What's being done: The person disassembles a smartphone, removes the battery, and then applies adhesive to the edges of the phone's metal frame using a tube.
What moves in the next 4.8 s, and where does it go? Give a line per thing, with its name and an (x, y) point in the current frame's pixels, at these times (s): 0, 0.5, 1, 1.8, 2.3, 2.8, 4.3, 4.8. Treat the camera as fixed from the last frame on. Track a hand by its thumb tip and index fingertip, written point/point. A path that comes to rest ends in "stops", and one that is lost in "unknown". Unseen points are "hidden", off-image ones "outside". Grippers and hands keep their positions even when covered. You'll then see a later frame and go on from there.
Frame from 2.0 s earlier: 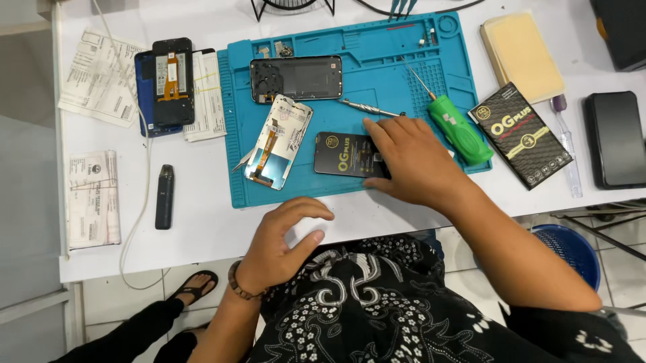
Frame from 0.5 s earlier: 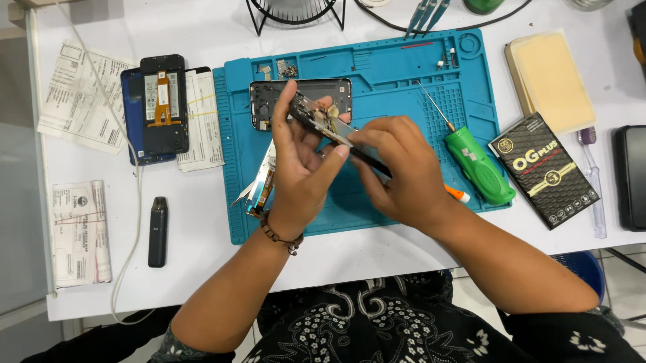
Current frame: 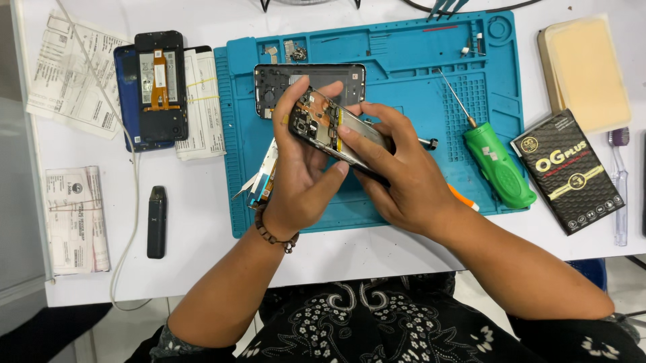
black phone frame with circuit board: (341, 136) (339, 138) (349, 130) (350, 131) (351, 132) (354, 133) (345, 135) (347, 132)
OG Plus replacement phone screen: hidden hidden hidden (350, 131) hidden hidden hidden (364, 125)
left hand: (344, 158)/(305, 85) (339, 160)/(308, 91) (336, 160)/(300, 81) (324, 135)/(301, 89) (345, 151)/(307, 75) (344, 153)/(318, 82) (347, 163)/(312, 85) (338, 150)/(304, 83)
right hand: (362, 164)/(343, 133) (357, 165)/(340, 135) (367, 163)/(351, 123) (379, 154)/(355, 124) (374, 173)/(356, 129) (368, 180)/(351, 145) (360, 178)/(344, 144) (403, 138)/(366, 106)

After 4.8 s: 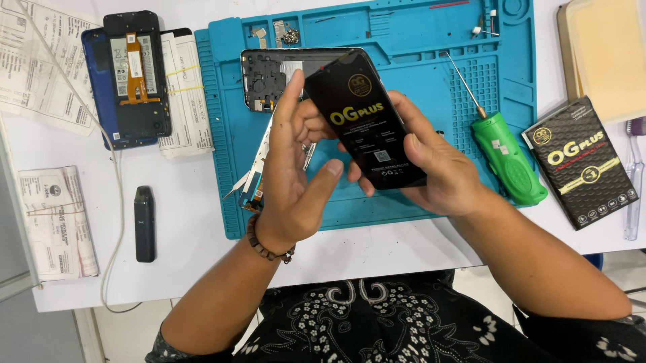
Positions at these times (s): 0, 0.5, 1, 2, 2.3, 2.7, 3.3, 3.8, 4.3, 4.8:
OG Plus replacement phone screen: (364, 121) hidden hidden (353, 130) (358, 128) (360, 130) (364, 126) (341, 111) (334, 108) (335, 109)
left hand: (336, 155)/(296, 77) (355, 166)/(305, 76) (358, 167)/(309, 76) (327, 126)/(270, 73) (330, 139)/(283, 81) (343, 151)/(288, 86) (340, 161)/(359, 113) (308, 144)/(335, 102) (303, 143)/(326, 90) (305, 142)/(328, 92)
right hand: (409, 141)/(367, 99) (369, 176)/(359, 136) (372, 179)/(359, 134) (404, 139)/(357, 110) (415, 138)/(362, 108) (417, 139)/(373, 108) (439, 134)/(397, 88) (415, 154)/(423, 83) (362, 184)/(356, 135) (373, 171)/(381, 118)

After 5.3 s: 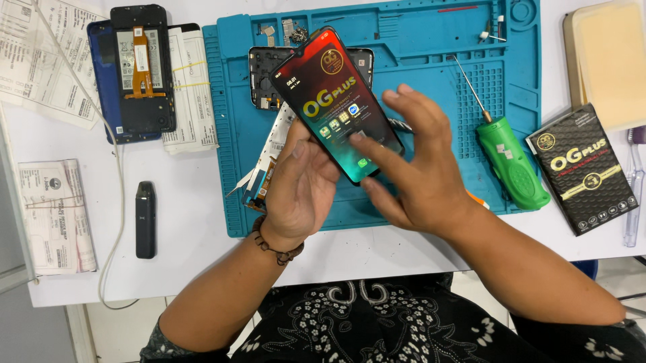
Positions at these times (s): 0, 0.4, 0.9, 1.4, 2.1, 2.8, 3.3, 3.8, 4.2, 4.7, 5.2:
OG Plus replacement phone screen: (337, 106) (333, 106) (335, 107) (354, 117) (342, 110) (342, 110) (355, 118) (351, 116) stops
left hand: (303, 144)/(332, 91) (301, 143)/(328, 90) (303, 145)/(329, 94) (319, 151)/(351, 105) (294, 149)/(334, 98) (292, 157)/(333, 96) (307, 176)/(345, 112) (304, 166)/(347, 106) stops
right hand: (366, 176)/(356, 138) (378, 171)/(375, 124) (376, 157)/(375, 120) (352, 195)/(342, 142) (376, 164)/(376, 116) (354, 203)/(343, 153) (380, 208)/(371, 150) (358, 217)/(344, 170) (395, 158)/(393, 110) (392, 157)/(393, 108) (379, 172)/(382, 121)

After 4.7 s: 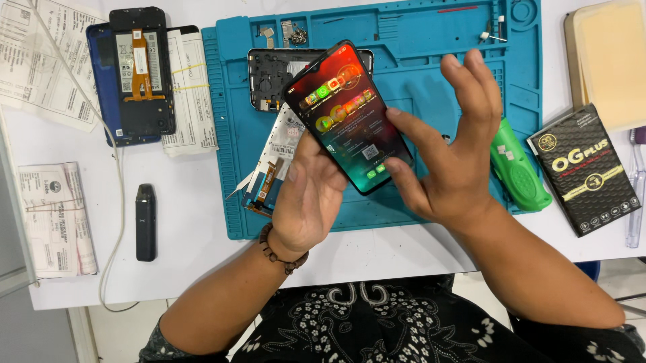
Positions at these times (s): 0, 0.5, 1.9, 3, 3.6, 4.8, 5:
OG Plus replacement phone screen: (348, 117) (346, 117) (330, 107) (337, 114) (340, 115) hidden hidden
left hand: (299, 163)/(342, 107) (299, 166)/(342, 108) (274, 146)/(318, 93) (286, 147)/(330, 100) (292, 151)/(332, 100) (347, 177)/(281, 91) (351, 178)/(297, 92)
right hand: (392, 159)/(393, 110) (379, 175)/(382, 123) (369, 184)/(364, 166) (412, 143)/(391, 109) (400, 139)/(359, 137) (391, 183)/(366, 131) (378, 183)/(358, 137)

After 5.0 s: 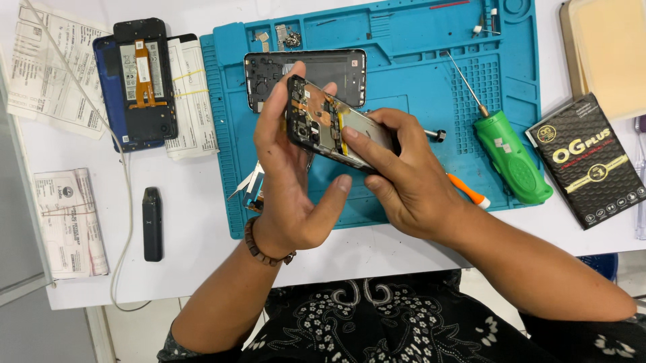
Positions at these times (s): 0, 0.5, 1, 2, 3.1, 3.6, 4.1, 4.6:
black phone frame with circuit board: (341, 128) (335, 133) (332, 136) (344, 130) (380, 181) (382, 183) (387, 185) (391, 189)
white and silver phone battery: (365, 138) (360, 142) (355, 144) (366, 149) (390, 204) (390, 205) (393, 207) (395, 216)
left hand: (343, 173)/(285, 92) (335, 171)/(273, 96) (330, 171)/(280, 101) (363, 171)/(326, 85) (369, 204)/(390, 142) (371, 204)/(394, 148) (378, 206)/(399, 149) (386, 208)/(402, 149)
right hand: (371, 178)/(350, 134) (359, 180)/(340, 144) (355, 181)/(337, 147) (369, 179)/(359, 121) (404, 153)/(399, 153) (410, 154)/(405, 154) (437, 252)/(427, 231) (426, 276)/(427, 240)

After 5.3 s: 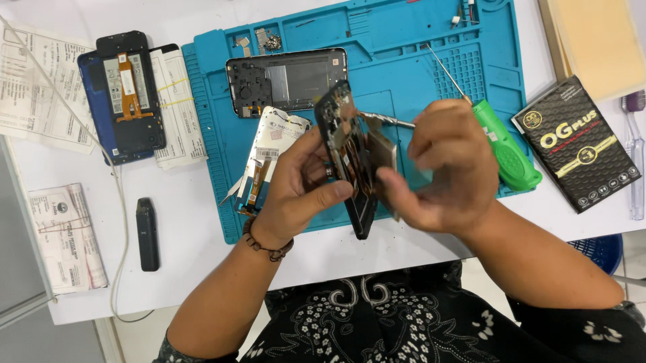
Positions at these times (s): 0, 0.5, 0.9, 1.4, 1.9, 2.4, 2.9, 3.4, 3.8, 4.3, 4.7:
black phone frame with circuit board: (346, 159) (325, 155) (329, 175) (338, 169) (349, 173) (314, 141) (311, 128) (335, 101) (353, 82) (376, 140) (362, 201)
OG Plus replacement phone screen: hidden hidden hidden hidden hidden hidden hidden (307, 124) (293, 127) (212, 123) (264, 151)
white and silver phone battery: (382, 161) (487, 25) (482, 18) (472, 37) stops
left hand: (352, 184)/(349, 116) (321, 183)/(336, 122) (314, 207)/(354, 122) (335, 204)/(347, 118) (353, 203)/(362, 138) (324, 184)/(315, 99) (325, 170)/(318, 99) (303, 142)/(309, 97) (289, 151)/(300, 97) (189, 169)/(214, 76) (233, 181)/(270, 102)
right hand: (384, 169)/(423, 164) outside/(525, 15) (501, 4)/(518, 21) (348, 175)/(366, 168) (386, 158)/(340, 134) (350, 220)/(359, 168) (338, 209)/(337, 170) (370, 180)/(368, 141) (376, 167)/(377, 102) (437, 159)/(409, 139) (390, 188)/(365, 179)

